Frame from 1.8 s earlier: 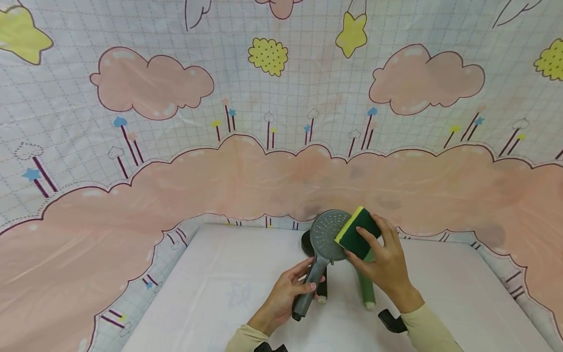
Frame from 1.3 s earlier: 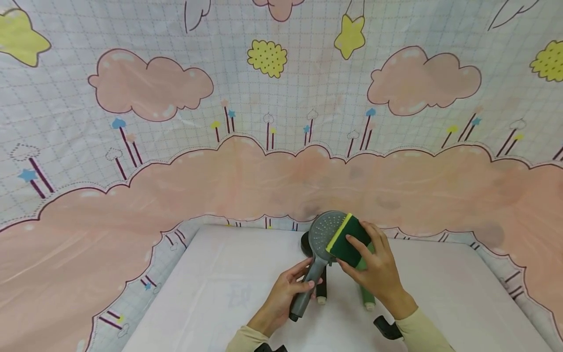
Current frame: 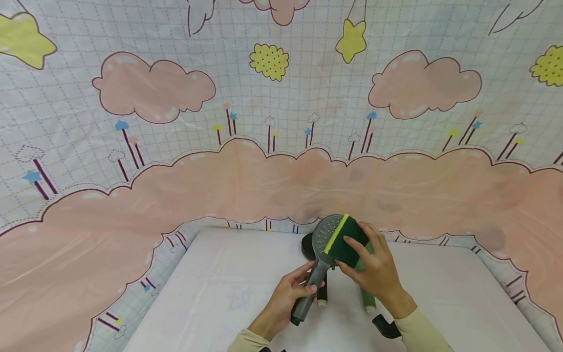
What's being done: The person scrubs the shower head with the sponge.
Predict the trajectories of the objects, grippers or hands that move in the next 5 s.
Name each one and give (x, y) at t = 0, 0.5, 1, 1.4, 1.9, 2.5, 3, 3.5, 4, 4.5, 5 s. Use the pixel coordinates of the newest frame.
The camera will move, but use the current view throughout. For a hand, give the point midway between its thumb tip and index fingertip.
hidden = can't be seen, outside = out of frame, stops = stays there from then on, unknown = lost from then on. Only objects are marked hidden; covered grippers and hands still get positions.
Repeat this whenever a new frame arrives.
gray shower head: (323, 261) (327, 264) (325, 264) (327, 265) (322, 265) (320, 256) (319, 255) (318, 253) (316, 251) (311, 249) (311, 251)
green and yellow sponge: (347, 242) (345, 240) (344, 239) (343, 236) (336, 247) (334, 255) (330, 267) (325, 274) (321, 281) (317, 291) (316, 291)
left hand: (312, 273) (316, 274) (315, 275) (315, 274) (310, 269) (306, 264) (304, 262) (303, 261) (301, 258) (297, 256) (300, 260)
right hand: (336, 250) (334, 248) (332, 249) (332, 245) (325, 256) (324, 264) (318, 278) (313, 286) (310, 294) (304, 303) (306, 304)

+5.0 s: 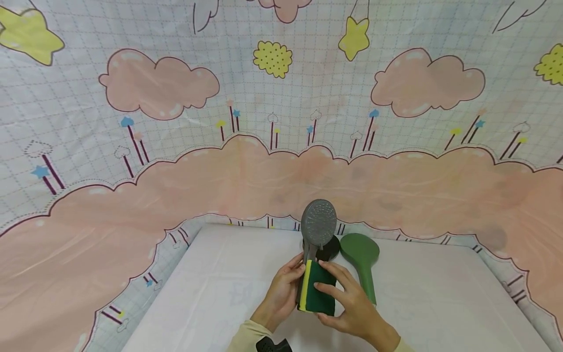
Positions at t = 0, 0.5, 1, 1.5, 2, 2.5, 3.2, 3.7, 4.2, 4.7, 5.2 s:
gray shower head: (312, 247) (317, 248) (313, 249) (312, 248) (315, 252) (314, 255) (313, 257) (306, 257) (291, 250) (286, 252) (283, 255)
green and yellow sponge: (318, 286) (325, 274) (321, 279) (321, 280) (326, 268) (336, 258) (350, 250) (362, 247) (375, 250) (389, 257) (398, 264)
left hand: (302, 257) (305, 259) (300, 258) (301, 259) (304, 262) (302, 263) (300, 268) (295, 267) (283, 256) (279, 257) (276, 257)
right hand: (307, 299) (313, 286) (310, 292) (309, 292) (316, 279) (326, 268) (340, 261) (352, 255) (365, 257) (379, 263) (386, 269)

